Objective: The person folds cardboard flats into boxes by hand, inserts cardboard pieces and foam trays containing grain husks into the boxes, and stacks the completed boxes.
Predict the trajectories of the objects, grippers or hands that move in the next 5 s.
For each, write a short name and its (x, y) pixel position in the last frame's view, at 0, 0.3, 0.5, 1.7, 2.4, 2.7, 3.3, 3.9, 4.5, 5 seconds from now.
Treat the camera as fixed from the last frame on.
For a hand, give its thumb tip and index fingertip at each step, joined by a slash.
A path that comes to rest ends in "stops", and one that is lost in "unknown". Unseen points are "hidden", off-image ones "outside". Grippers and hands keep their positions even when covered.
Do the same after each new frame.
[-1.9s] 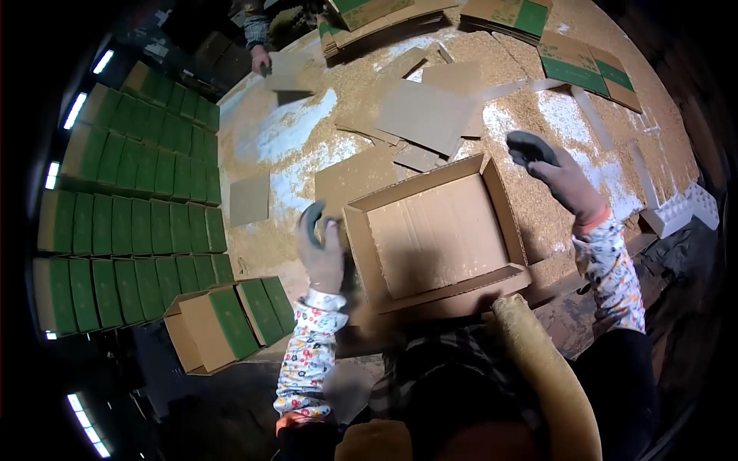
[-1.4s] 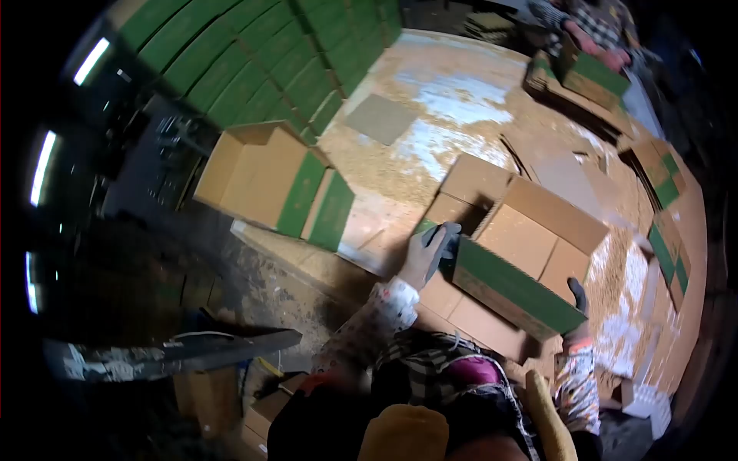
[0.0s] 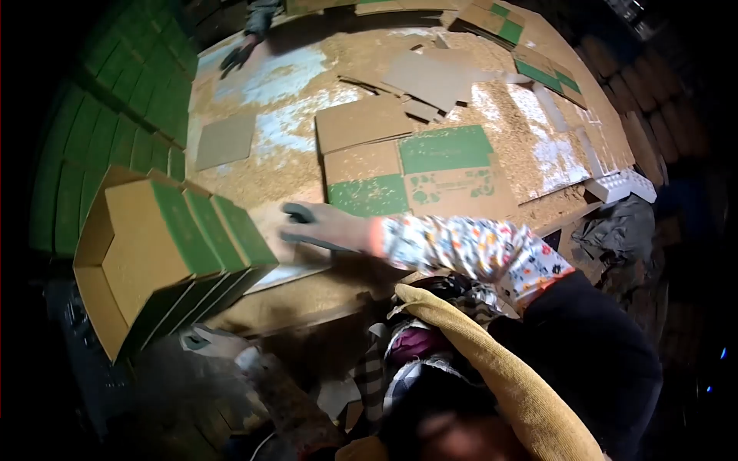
green and brown cardboard box: (421, 179) (515, 177) (618, 175) (533, 128) (501, 135) (479, 145) (442, 165) (455, 140) (462, 150) (488, 117)
foam tray of husks: hidden hidden hidden (568, 108) (568, 108) (568, 108) (566, 103) (514, 97) (457, 154) (471, 131)
cardboard sheet: (362, 121) (362, 121) (362, 121) (362, 121) (362, 121) (362, 121) (362, 121) (362, 121) (337, 105) (377, 50)
left hand: (193, 326)/(184, 329) (361, 216)/(339, 211) (420, 214)/(394, 189) (452, 151)/(415, 145) (418, 194)/(409, 160) (412, 118)/(403, 110) (392, 130)/(379, 121) (396, 107)/(394, 103) (378, 122)/(372, 101) (383, 45)/(379, 38)
right hand: (284, 236)/(286, 212) (495, 202)/(507, 195) (562, 175)/(539, 176) (529, 99)/(519, 104) (520, 135)/(507, 129) (526, 136)/(514, 122) (568, 113)/(569, 125) (570, 124)/(558, 120) (498, 156)/(506, 152) (516, 114)/(526, 98)

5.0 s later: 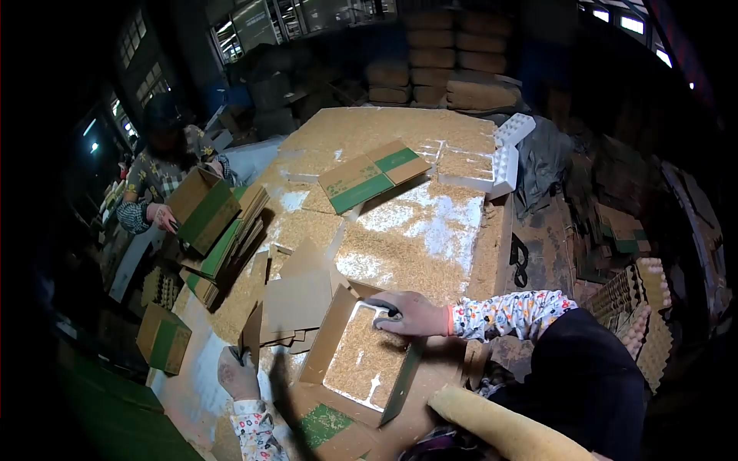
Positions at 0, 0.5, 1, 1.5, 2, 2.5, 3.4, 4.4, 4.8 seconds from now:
green and brown cardboard box: (363, 355) (389, 346) (389, 346) (378, 344) (360, 366) hidden hidden hidden hidden
green and brown cardboard box: (329, 426) (329, 426) (329, 426) (329, 426) (329, 426) (329, 426) (376, 385) (410, 324) (415, 311)
foam tray of husks: (367, 357) (383, 348) hidden hidden hidden hidden hidden hidden hidden
cardboard sheet: (250, 337) (180, 308) (355, 364) (370, 363) (370, 363) (370, 363) hidden hidden hidden
cardboard sheet: (296, 302) (285, 255) (388, 274) stops
left hand: (249, 356)/(241, 357) (195, 344)/(183, 346) (436, 335)/(416, 338) (327, 384)/(316, 379) (340, 409)/(336, 409) unknown
right hand: (378, 325)/(370, 293) (342, 238)/(339, 234) (371, 338)/(352, 325) (379, 287)/(359, 281) (381, 330)/(364, 314) outside (446, 364)/(439, 334) (423, 229)/(425, 205) (396, 251)/(390, 225)

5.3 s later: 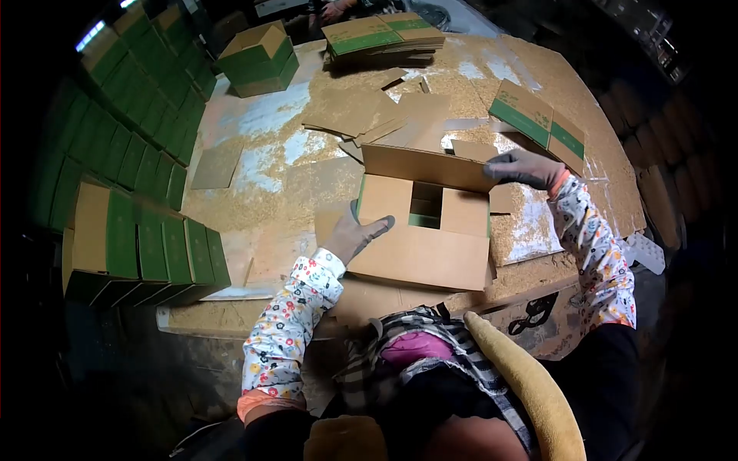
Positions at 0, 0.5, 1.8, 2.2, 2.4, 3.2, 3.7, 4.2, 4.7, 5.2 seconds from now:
green and brown cardboard box: (424, 225) (436, 204) (408, 227) (411, 229) (414, 237) (416, 216) (408, 219) (404, 210) (393, 223) (143, 142)
foam tray of husks: (603, 212) (603, 212) (582, 204) (479, 171) (431, 163) (414, 221) (414, 221) hidden hidden hidden
cardboard sheet: (479, 156) (479, 156) (479, 156) (479, 156) (479, 156) (479, 156) (494, 93) (400, 211) (392, 224) (392, 224)
left hand: (389, 222)/(362, 191) (383, 249)/(374, 215) (362, 188)/(355, 168) (359, 171)/(359, 164) (351, 162)/(365, 164) (339, 182)/(339, 182) (345, 184)/(333, 172) (397, 239)/(400, 205) (356, 232)/(346, 229) (68, 315)/(69, 319)
right hand: (480, 180)/(473, 173) (533, 180)/(494, 176) (585, 234)/(578, 228) (536, 188)/(520, 185) (481, 176)/(468, 172) (482, 205)/(490, 180) (532, 122)/(531, 112) (424, 234)/(414, 210) (438, 206)/(439, 195) (202, 141)/(204, 133)

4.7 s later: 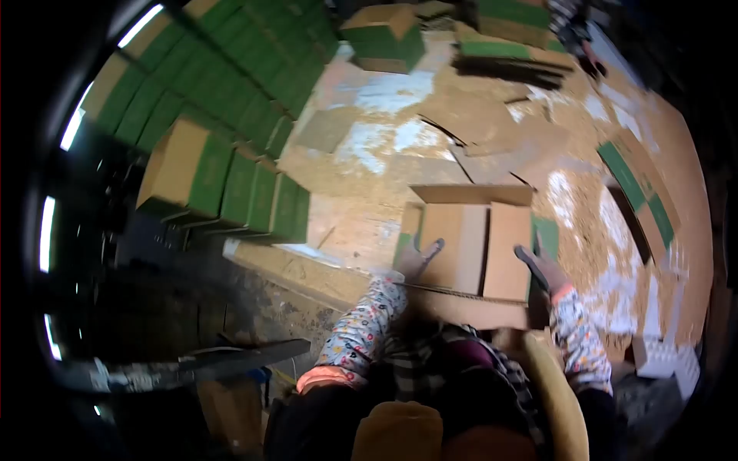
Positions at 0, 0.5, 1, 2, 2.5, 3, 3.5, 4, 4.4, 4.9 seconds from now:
green and brown cardboard box: (473, 248) (251, 106) (168, 159) stops
green and brown cardboard box: (542, 242) (542, 242) (542, 242) (515, 241) (511, 251) (514, 259) (492, 241) (483, 250) (486, 248) (493, 243)
foam tray of husks: (678, 259) (678, 259) (678, 259) (678, 259) (678, 259) (678, 259) (678, 259) (678, 259) (676, 253) (650, 286)
left hand: (437, 243)/(428, 235) (135, 225)/(135, 227) (168, 217)/(170, 219) (446, 207)/(429, 212) (481, 258)/(456, 207) (464, 267)/(460, 230) (467, 209)/(458, 180) (461, 208)/(453, 181) (469, 208)/(455, 180) (450, 211)/(450, 181)
right hand: (520, 249)/(526, 236) (302, 129)/(307, 115) (203, 166)/(224, 168) (600, 238)/(603, 227) (571, 241)/(577, 230) (609, 254)/(574, 238) (599, 279)/(590, 264) (672, 263)/(669, 277) (665, 256)/(660, 259) (652, 301)/(649, 295)

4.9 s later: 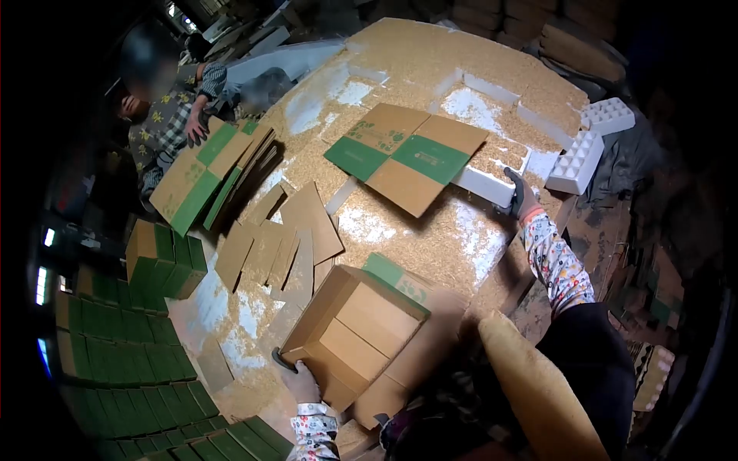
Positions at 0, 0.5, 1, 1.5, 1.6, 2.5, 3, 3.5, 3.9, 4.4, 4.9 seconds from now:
green and brown cardboard box: (352, 334) (341, 347) (347, 336) (348, 324) (349, 329) (363, 330) (376, 311) (343, 326) (357, 321) (276, 348) hidden
flattened green and brown carton: (406, 153) (323, 228) stops
foam tray of husks: (494, 167) (373, 281) (346, 329) (357, 328) (357, 328) (357, 328) (357, 328) (357, 328) hidden hidden hidden
cardboard sheet: hidden hidden hidden hidden hidden (295, 335) (284, 350) (333, 331) (354, 325) hidden hidden
left hand: (299, 364)/(277, 348) (276, 327)/(278, 321) (294, 342)/(281, 334) (298, 340)/(271, 334) (297, 340)/(272, 337) (288, 320)/(278, 317) (311, 346)/(310, 344) (350, 351)/(339, 346) (329, 344)/(319, 345) (260, 458)/(248, 458) unknown
right hand: (508, 174)/(502, 172) (445, 287)/(418, 263) (374, 322)/(377, 309) (435, 269)/(435, 252) (427, 250)/(427, 243) (380, 287)/(379, 273) (371, 282)/(374, 268) (366, 341)/(359, 324) (376, 293)/(377, 272) (309, 339)/(306, 330) unknown

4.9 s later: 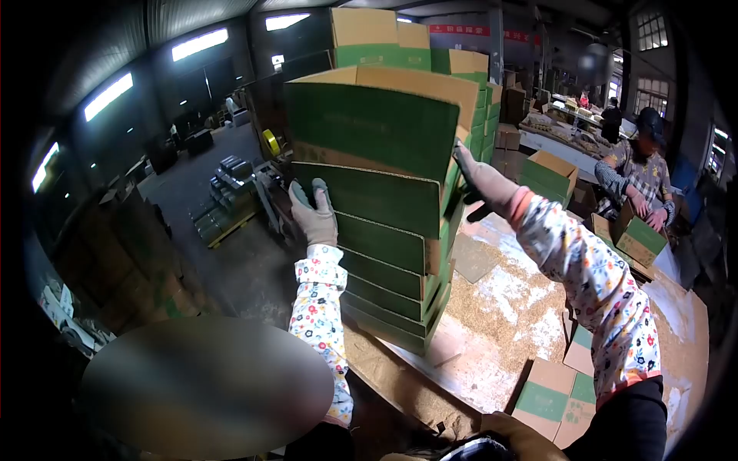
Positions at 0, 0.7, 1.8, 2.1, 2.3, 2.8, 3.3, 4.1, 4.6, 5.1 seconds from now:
green and brown cardboard box: (378, 121) (537, 169) (537, 169) (537, 169) (537, 169) (537, 169) (537, 169) (537, 169) hidden hidden
green and brown cardboard box: (559, 403) (568, 416) (644, 431) (659, 433) hidden (675, 388) (653, 406) (646, 413) (617, 415) (617, 413)
left hand: (317, 186)/(294, 179) (512, 406)/(493, 399) (587, 353)/(580, 332) (613, 373)/(607, 357) (635, 378)/(628, 360) (646, 365)/(639, 366) (645, 430)/(633, 425) (632, 412)/(625, 399) (622, 385)/(626, 372) (627, 387)/(633, 369)
right hand: (468, 152)/(463, 164) (600, 439)/(612, 436) unknown

